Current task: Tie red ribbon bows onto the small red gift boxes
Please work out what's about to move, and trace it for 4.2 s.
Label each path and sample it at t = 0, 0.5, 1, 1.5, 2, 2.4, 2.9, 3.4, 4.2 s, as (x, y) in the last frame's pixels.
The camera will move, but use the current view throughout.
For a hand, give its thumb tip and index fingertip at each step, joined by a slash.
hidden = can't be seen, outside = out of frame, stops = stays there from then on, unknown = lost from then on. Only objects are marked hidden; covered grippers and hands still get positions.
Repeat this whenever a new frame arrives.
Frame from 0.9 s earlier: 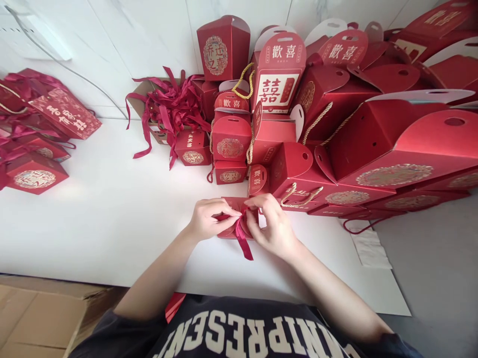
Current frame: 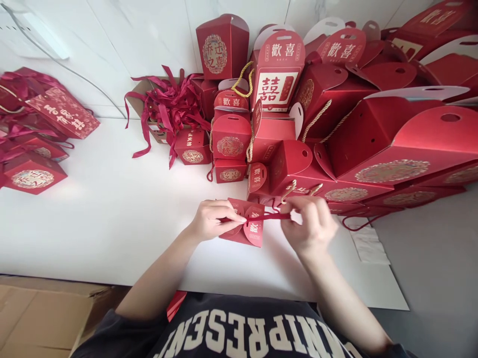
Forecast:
red satin ribbon: (258, 218) (256, 221) (244, 220) (242, 218) (241, 216) (239, 220) (243, 218) stops
left hand: (242, 220)/(244, 222) (241, 220)/(245, 222) (237, 228)/(229, 221) (223, 217)/(215, 222) (223, 216)/(213, 225) (212, 231)/(207, 235) (234, 222)/(231, 225) (241, 222)/(242, 218) (246, 222)/(238, 218)
right hand: (292, 208)/(283, 201) (285, 221)/(278, 213) (255, 216)/(262, 221) (257, 211)/(264, 220) (258, 215)/(266, 224) (262, 215)/(272, 223) (264, 216)/(265, 225) (275, 233)/(268, 230) (250, 213)/(247, 211)

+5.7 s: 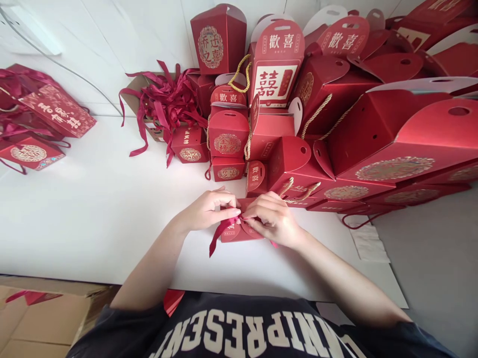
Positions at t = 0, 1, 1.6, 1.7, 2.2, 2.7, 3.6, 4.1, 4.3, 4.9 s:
left hand: (241, 210)/(231, 221) (233, 214)/(241, 217) (233, 214)/(234, 218) (231, 213)/(226, 215) (232, 212)/(229, 215) (220, 224)/(217, 226) (227, 219)/(229, 217) (230, 219)/(223, 222) (227, 208)/(219, 211) (223, 218)/(220, 224)
right hand: (246, 218)/(245, 221) (251, 220)/(243, 225) (242, 215)/(242, 218) (242, 215)/(243, 219) (244, 216)/(245, 220) (259, 220)/(263, 218) (255, 213)/(255, 215) (256, 214)/(249, 212) (257, 215)/(248, 209) (253, 205)/(253, 206)

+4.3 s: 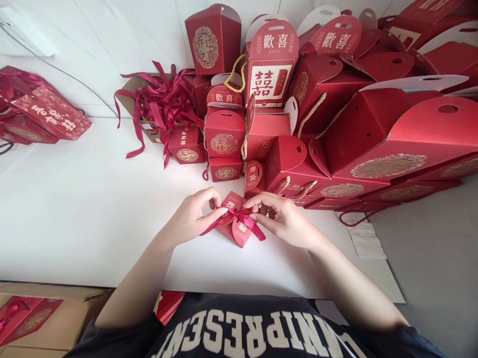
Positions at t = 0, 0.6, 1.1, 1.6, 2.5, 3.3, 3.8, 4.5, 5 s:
left hand: (225, 209)/(217, 212) (221, 218)/(218, 225) (233, 210)/(231, 207) (235, 213)/(235, 213) unknown
right hand: (255, 215)/(245, 209) (251, 205)/(250, 206) (256, 212)/(246, 202) (250, 206)/(245, 208) (246, 212)/(240, 208) (247, 204)/(244, 203) (245, 205)/(242, 204) (246, 204)/(242, 202) (243, 203)/(245, 199)

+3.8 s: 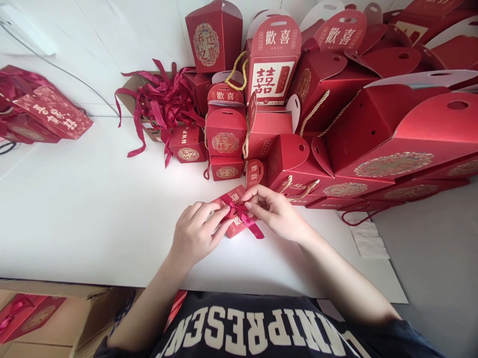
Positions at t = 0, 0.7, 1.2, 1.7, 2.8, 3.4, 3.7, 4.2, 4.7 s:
red satin ribbon: (236, 209) (235, 209) (235, 210) (235, 209) (236, 211) (232, 213) (232, 199) stops
left hand: (223, 220)/(229, 211) (221, 212)/(217, 225) (219, 215)/(211, 223) (214, 215)/(211, 217) (229, 203)/(224, 216) (229, 194)/(225, 213) (221, 189)/(224, 205) (222, 190)/(223, 202) (224, 191)/(222, 209)
right hand: (246, 204)/(243, 202) (247, 203)/(243, 201) (245, 202)/(246, 198) (242, 203)/(242, 199) (247, 202)/(244, 198) (256, 233)/(256, 248) (255, 225)/(245, 223) (259, 206)/(247, 222) (248, 220)/(253, 195)

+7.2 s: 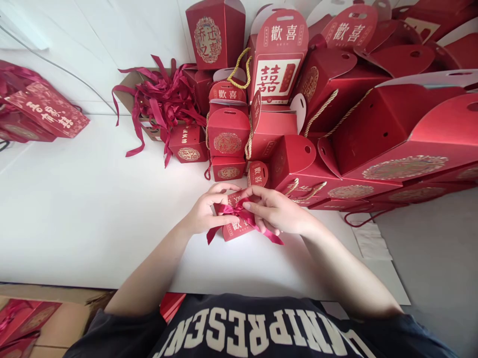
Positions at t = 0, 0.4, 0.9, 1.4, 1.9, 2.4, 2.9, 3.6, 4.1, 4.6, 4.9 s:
left hand: (238, 220)/(226, 217) (240, 220)/(226, 217) (231, 199)/(225, 215) (227, 199)/(218, 215) (244, 217)/(227, 221) (242, 219)/(234, 216) (240, 217)/(221, 216) (239, 206)/(218, 215) (246, 216)/(226, 214) (244, 220)/(237, 217) (230, 215)/(228, 210)
right hand: (244, 204)/(240, 203) (246, 211)/(259, 219) (250, 209)/(262, 217) (253, 209)/(263, 217) (245, 208)/(260, 216) (247, 210)/(265, 216) (250, 209)/(263, 217) (263, 240)/(268, 256) (271, 212)/(272, 222) (257, 204)/(259, 208) (265, 203)/(261, 203)

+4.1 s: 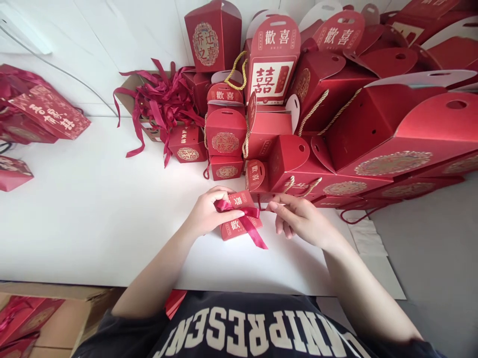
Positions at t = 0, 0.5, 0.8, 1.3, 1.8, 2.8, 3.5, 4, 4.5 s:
small red gift box: (239, 215) (237, 217) (237, 217) (237, 215) (232, 214) (230, 212) (229, 211) (227, 213) (191, 219)
red satin ribbon: (241, 213) (240, 213) (237, 215) (237, 211) (231, 210) (229, 211) (228, 209) (227, 211) (179, 219)
left hand: (243, 213)/(224, 212) (242, 218)/(235, 215) (228, 212)/(227, 207) (223, 204)/(223, 204) (223, 196)/(230, 195) (228, 219)/(222, 212) (222, 221)/(223, 198) (221, 203)/(215, 182) (190, 231)/(182, 193)
right hand: (268, 209)/(269, 219) (254, 202)/(256, 206) (262, 201)/(258, 201) (221, 250)/(208, 237) (247, 269)/(237, 267) (241, 206)/(254, 217) (247, 214)/(242, 198) (251, 243)/(251, 248) (247, 252)/(240, 249)

